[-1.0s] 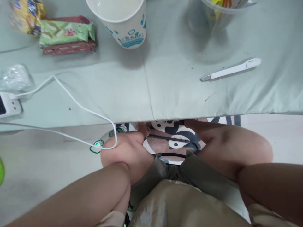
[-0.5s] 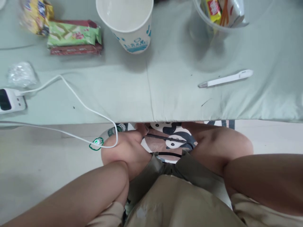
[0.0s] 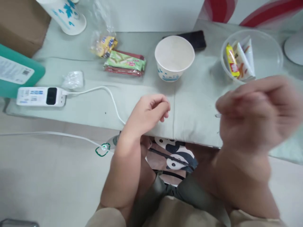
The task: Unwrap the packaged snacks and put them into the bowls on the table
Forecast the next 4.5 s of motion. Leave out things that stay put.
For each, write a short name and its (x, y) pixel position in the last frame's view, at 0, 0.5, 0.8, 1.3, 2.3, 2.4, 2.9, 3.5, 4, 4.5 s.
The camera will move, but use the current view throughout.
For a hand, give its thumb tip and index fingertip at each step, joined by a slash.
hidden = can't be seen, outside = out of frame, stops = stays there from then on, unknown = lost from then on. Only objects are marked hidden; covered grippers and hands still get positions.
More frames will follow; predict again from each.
plastic-wrapped bundle of red and green snack bars: (125, 64) (123, 65) (130, 68) (179, 107) (195, 103) (194, 103) (187, 103) (189, 108) (195, 111) (197, 110)
white utility knife: (238, 115) (238, 115) (238, 115) (238, 115) (219, 107) (210, 106) (230, 123) (242, 99) stops
left hand: (164, 108)/(164, 116) (131, 97)/(132, 98) (132, 98)/(133, 104) (150, 96)/(150, 86) (199, 117)/(198, 104) (199, 116)/(196, 104) (186, 107)/(182, 88) (183, 108)/(184, 108) (186, 104)/(186, 106) (163, 88)/(165, 94)
right hand: (214, 95)/(206, 101) (130, 81)/(121, 68) (130, 79)/(128, 65) (179, 119)/(173, 113) (222, 118)/(220, 106) (214, 118)/(209, 108) (233, 127)/(228, 121) (206, 125)/(198, 113) (221, 133)/(215, 133) (235, 133)/(227, 133)

